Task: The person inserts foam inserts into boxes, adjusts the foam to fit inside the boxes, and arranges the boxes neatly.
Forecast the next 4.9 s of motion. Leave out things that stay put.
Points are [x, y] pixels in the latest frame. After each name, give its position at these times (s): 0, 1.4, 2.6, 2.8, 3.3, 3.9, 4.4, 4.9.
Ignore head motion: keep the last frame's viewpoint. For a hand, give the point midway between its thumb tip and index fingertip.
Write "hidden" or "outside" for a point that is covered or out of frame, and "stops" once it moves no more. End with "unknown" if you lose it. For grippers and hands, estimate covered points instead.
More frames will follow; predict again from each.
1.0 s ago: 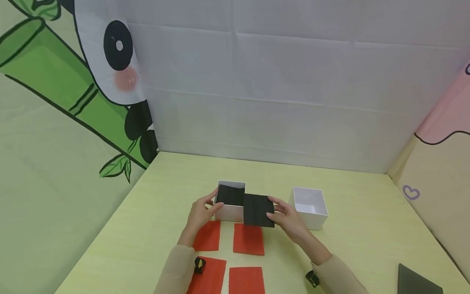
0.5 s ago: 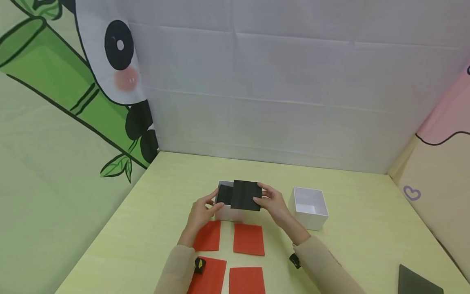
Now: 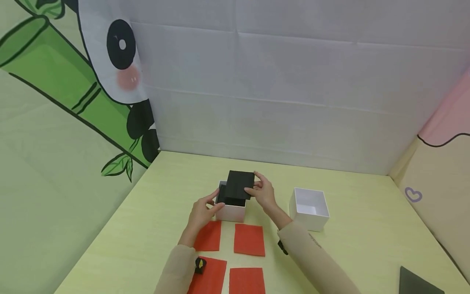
black foam square: [239, 185] [231, 192] [231, 193] stops
right hand: [243, 180] [230, 190] [220, 209] [220, 209] [220, 209] [223, 204] [222, 206] [224, 203]

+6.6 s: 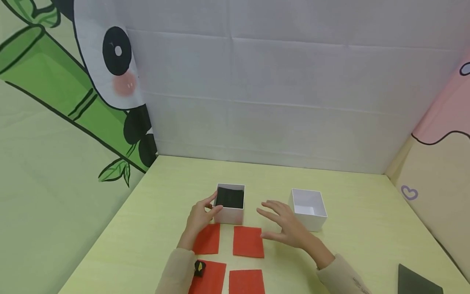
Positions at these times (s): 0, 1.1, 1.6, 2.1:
right hand: [252, 222] [286, 247] [310, 250] [326, 257]

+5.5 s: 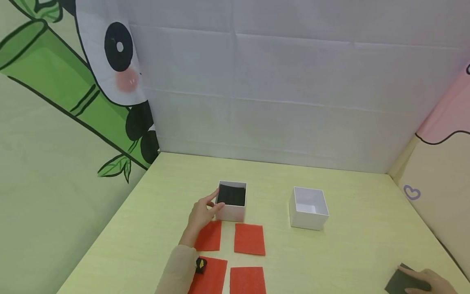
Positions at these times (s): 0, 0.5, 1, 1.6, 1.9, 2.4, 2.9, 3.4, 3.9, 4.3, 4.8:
black foam square: hidden [390, 281] [367, 271] [341, 263] [324, 261] [306, 244] [289, 224] [274, 207] [258, 196] [250, 193] [239, 190]

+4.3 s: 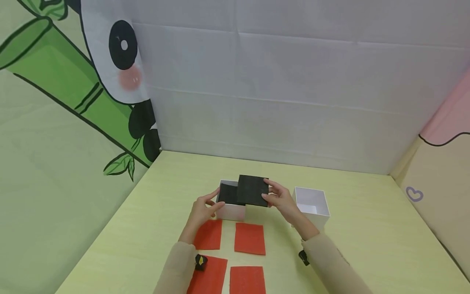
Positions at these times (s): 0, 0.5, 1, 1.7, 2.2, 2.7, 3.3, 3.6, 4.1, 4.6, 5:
black foam square: [253, 190] [242, 188] [232, 191] [232, 192] [232, 193] stops
right hand: [257, 187] [244, 182] [234, 186] [233, 194] [229, 197] [218, 204] [216, 207] [217, 206] [224, 205] [230, 201] [235, 200]

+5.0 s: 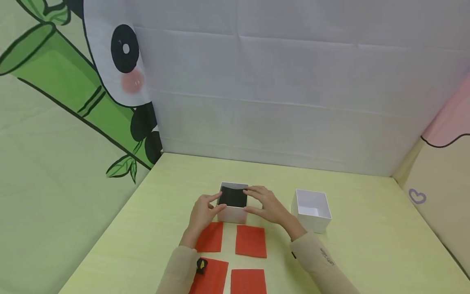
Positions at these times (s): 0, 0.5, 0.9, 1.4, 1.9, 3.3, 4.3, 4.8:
left hand: [217, 198] [221, 197] [229, 201] [238, 207] [246, 214] [254, 228] [250, 232] [248, 235]
right hand: [237, 200] [245, 201] [251, 207] [261, 212] [274, 219] [311, 223] [320, 210] [320, 209]

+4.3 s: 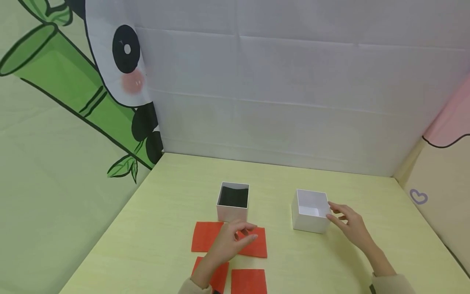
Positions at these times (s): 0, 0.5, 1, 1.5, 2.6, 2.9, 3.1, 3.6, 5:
left hand: [251, 232] [250, 234] [248, 239] [246, 242] [250, 246] [249, 245] [249, 244] [250, 245] [250, 228]

